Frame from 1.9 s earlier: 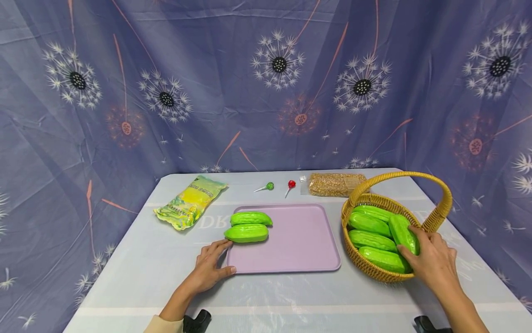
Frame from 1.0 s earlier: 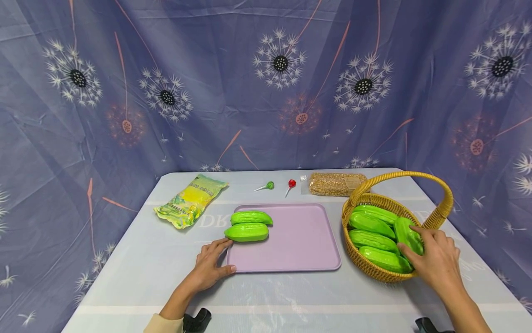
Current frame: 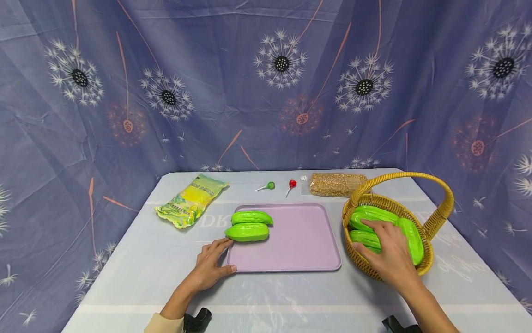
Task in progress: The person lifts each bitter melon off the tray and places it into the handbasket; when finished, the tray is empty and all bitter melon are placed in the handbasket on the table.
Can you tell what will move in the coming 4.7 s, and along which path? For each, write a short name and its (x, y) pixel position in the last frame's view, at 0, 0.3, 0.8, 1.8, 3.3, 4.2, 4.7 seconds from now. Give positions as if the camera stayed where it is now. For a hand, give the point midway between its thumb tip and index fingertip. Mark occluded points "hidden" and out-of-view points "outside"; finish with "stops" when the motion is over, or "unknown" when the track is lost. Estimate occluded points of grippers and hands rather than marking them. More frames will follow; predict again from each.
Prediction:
green bitter melon: (248, 232) (248, 232) (248, 232) (248, 232) (247, 232) (259, 221) (278, 221)
right hand: (360, 236) (340, 236) (304, 236) (268, 235) (254, 233) (270, 224) (289, 222)

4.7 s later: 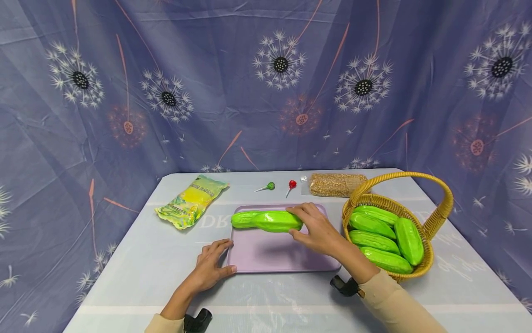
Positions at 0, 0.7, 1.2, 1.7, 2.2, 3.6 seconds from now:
green bitter melon: (278, 221) (308, 224) (337, 225) (368, 219) (385, 219) (379, 206)
right hand: (288, 222) (323, 223) (355, 226) (385, 223) (405, 220) (391, 203)

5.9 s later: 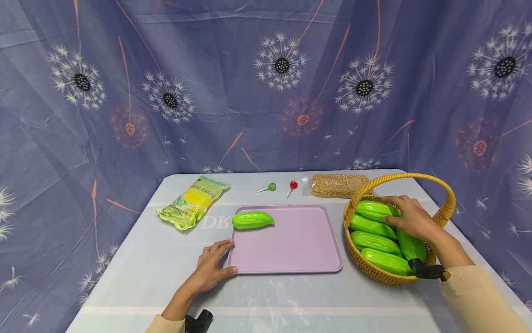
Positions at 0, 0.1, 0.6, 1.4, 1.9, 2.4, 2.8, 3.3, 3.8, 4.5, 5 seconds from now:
right hand: (384, 210) (384, 209) (385, 210) (365, 226) (334, 229) (307, 227) (291, 224) (274, 223) (265, 221) (260, 218) (259, 218)

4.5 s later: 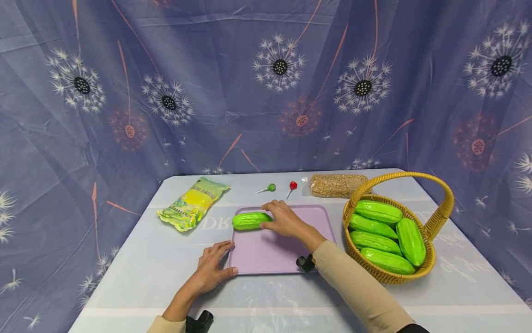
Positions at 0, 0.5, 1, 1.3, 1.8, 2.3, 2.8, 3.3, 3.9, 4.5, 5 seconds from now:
green bitter melon: (252, 221) (251, 221) (251, 220) (251, 220) (252, 219) (258, 217) (269, 216) (281, 218) (301, 223) (335, 233) (363, 232)
right hand: (260, 219) (258, 218) (255, 218) (255, 218) (258, 217) (264, 214) (274, 214) (288, 218) (309, 225) (346, 233) (374, 236)

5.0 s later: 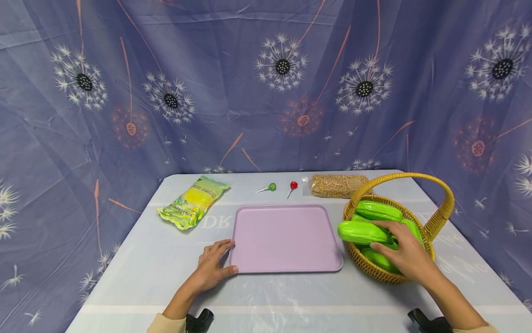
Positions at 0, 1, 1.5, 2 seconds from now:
green bitter melon: (364, 232) (377, 227) stops
right hand: (375, 236) (388, 229) stops

